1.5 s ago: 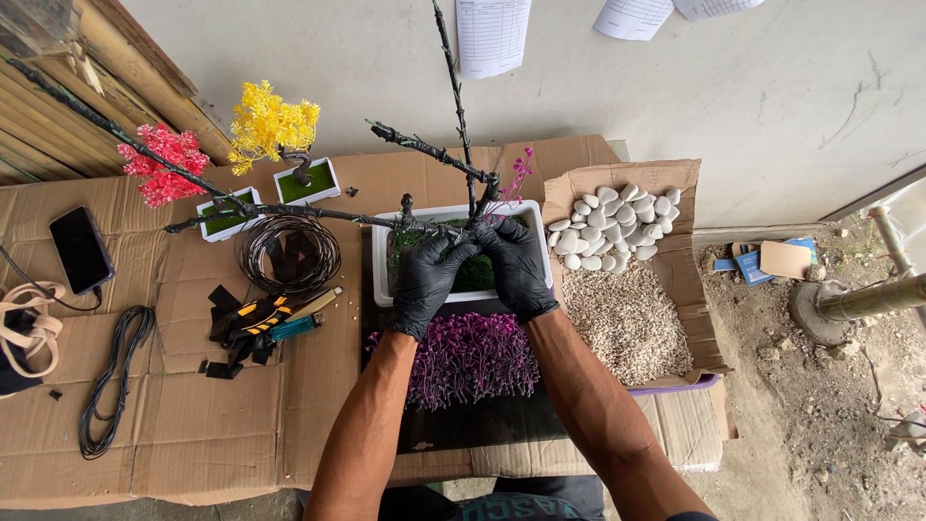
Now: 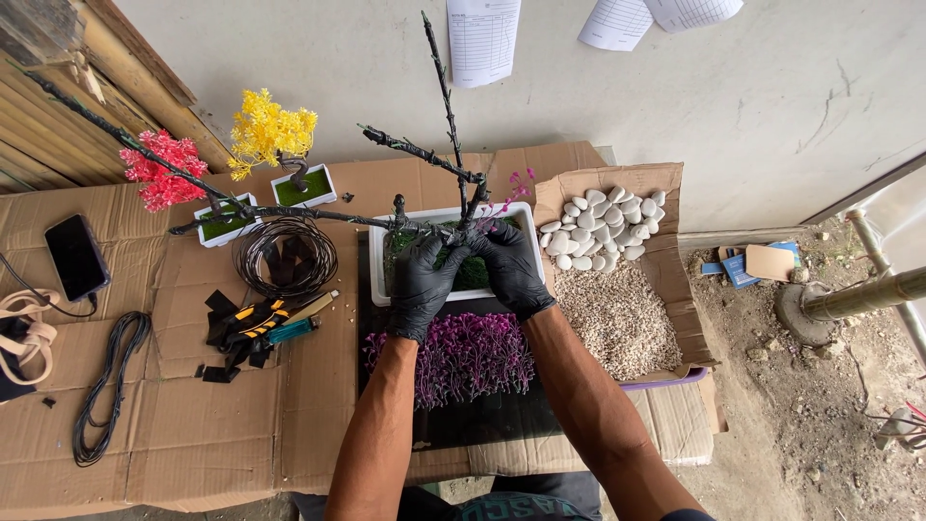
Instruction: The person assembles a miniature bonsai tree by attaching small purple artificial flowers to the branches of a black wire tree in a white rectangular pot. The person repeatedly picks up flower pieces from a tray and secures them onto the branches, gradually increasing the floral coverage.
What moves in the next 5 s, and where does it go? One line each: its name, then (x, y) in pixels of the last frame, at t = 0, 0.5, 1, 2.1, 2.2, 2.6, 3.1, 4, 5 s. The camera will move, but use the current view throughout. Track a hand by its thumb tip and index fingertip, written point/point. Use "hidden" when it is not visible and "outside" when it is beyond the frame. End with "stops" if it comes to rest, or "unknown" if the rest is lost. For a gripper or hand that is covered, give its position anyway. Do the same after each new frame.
left hand: (470, 245)/(461, 241) (468, 247)/(460, 243) (464, 246)/(453, 238) (421, 400)/(418, 402) (423, 400)/(419, 400) (422, 414)/(418, 414) (419, 393)/(409, 393) (455, 399)/(441, 397) (462, 402)/(454, 393)
right hand: (458, 226)/(466, 225) (456, 232)/(467, 223) (510, 312)/(507, 304) (432, 427)/(436, 416) (431, 428)/(438, 416) (468, 409)/(469, 410) (456, 430)/(453, 442) (484, 404)/(482, 415) (457, 426)/(465, 425)

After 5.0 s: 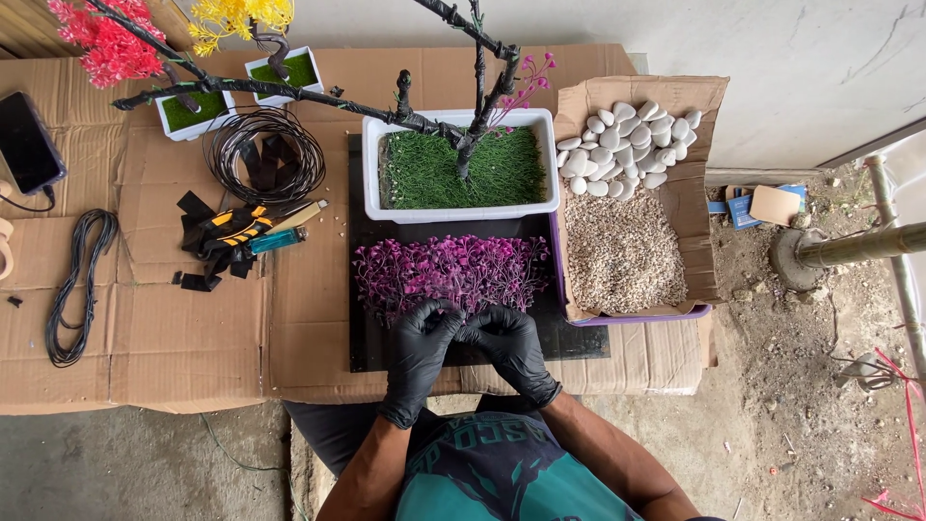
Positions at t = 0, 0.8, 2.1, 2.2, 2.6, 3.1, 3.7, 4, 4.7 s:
purple artificial flower sprig: hidden hidden (468, 297) (468, 293) (519, 246) (521, 207) (516, 210) (538, 238) (564, 202)
left hand: (462, 307)/(454, 297) (459, 308)/(456, 306) (463, 302)/(459, 292) (461, 299)/(459, 289) (445, 296)/(443, 286) (450, 290)/(438, 270) (492, 285)/(489, 281) (499, 270)/(501, 269) (519, 256)/(513, 259)
right hand: (455, 330)/(463, 329) (488, 286)/(485, 273) (474, 307)/(469, 300) (475, 311)/(471, 291) (504, 279)/(531, 245) (510, 262)/(534, 225) (508, 266)/(529, 230) (503, 266)/(511, 255) (512, 251)/(518, 258)

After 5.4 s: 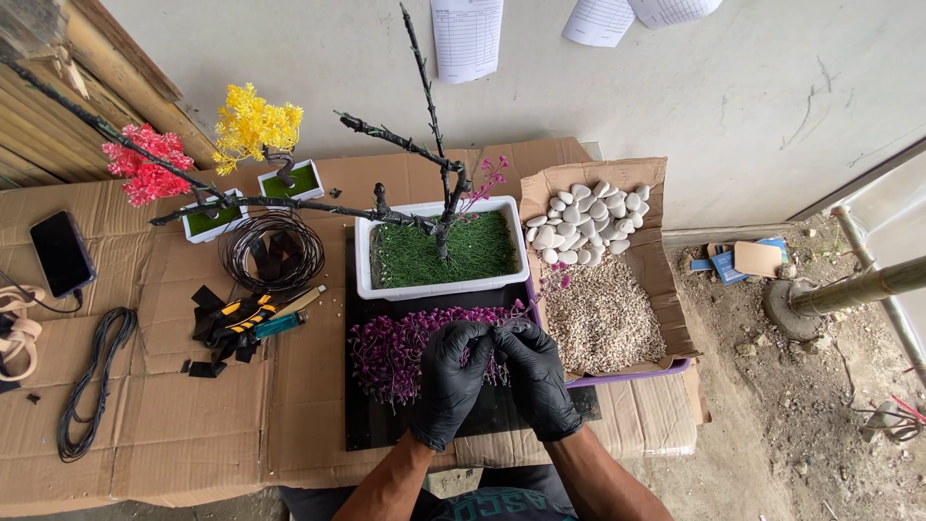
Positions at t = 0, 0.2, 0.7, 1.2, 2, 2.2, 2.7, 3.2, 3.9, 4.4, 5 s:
purple artificial flower sprig: (547, 287) (519, 285) (412, 305) (352, 306) (247, 76) (256, 71) (264, 78) stops
left hand: (489, 337)/(487, 332) (482, 350)/(481, 338) (455, 347)/(455, 337) (441, 316)/(415, 286) (339, 95)/(349, 74) (354, 100)/(362, 72) (317, 106)/(322, 77) (323, 104)/(323, 78) (337, 92)/(327, 78) (345, 96)/(329, 80) (347, 100)/(335, 84)
right hand: (497, 334)/(498, 331) (492, 339)/(492, 341) (463, 352)/(470, 347) (430, 319)/(442, 307) (391, 112)/(382, 88) (392, 111)/(382, 89) (396, 108)/(389, 96) (400, 112)/(392, 105) (395, 112)/(388, 101) stops

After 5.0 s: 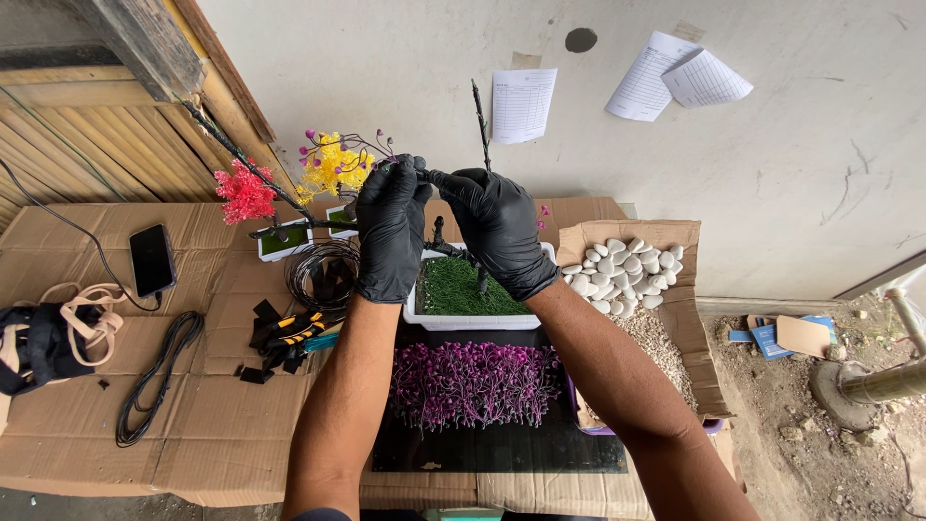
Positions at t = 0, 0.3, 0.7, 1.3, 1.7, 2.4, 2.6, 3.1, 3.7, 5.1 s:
purple artificial flower sprig: (346, 152) (347, 140) (349, 117) (364, 145) stops
left hand: (411, 171)/(401, 156) (411, 167)/(396, 152) (421, 156)/(409, 143) (402, 202)/(391, 182) (430, 390)/(411, 356) (453, 436)/(444, 415) (450, 436)/(444, 416) (457, 430)/(442, 408) (419, 427)/(391, 404) (475, 425)/(465, 409)
right hand: (449, 186)/(445, 179) (448, 186)/(445, 177) (445, 191)/(450, 161) (530, 304)/(536, 283) (513, 432)/(518, 410) (483, 445)/(484, 439) (482, 435)/(483, 430) (484, 429)/(488, 422) (501, 399)/(504, 392) (474, 423)/(473, 414)

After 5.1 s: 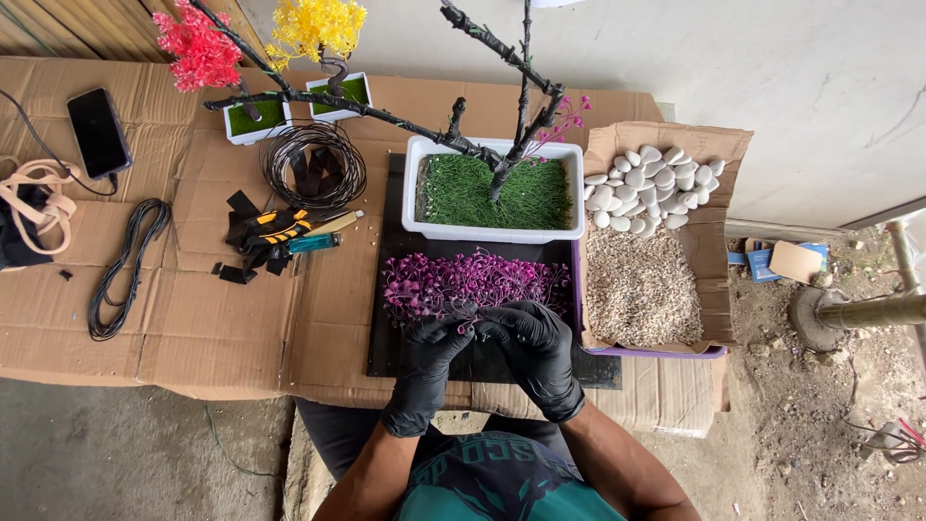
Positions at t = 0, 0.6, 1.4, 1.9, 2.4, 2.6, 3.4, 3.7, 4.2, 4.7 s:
purple artificial flower sprig: (434, 310) (432, 264) (398, 232) (402, 217) (427, 205) (444, 186) (360, 121) (362, 66) (364, 32) (358, 27)
left hand: (481, 324)/(471, 307) (477, 294)/(474, 286) (472, 256)/(456, 244) (467, 250)/(458, 245) (476, 256)/(471, 249) (477, 241)/(474, 225) (443, 99)/(447, 91) (463, 53)/(459, 59) (483, 34)/(455, 17) (470, 25)/(457, 18)
right hand: (482, 323)/(483, 313) (496, 302)/(497, 287) (494, 265)/(507, 249) (484, 251)/(479, 248) (464, 269)/(467, 251) (482, 244)/(487, 229) (530, 74)/(543, 30) (518, 49)/(528, 12) (521, 42)/(521, 34) (523, 42)/(519, 37)

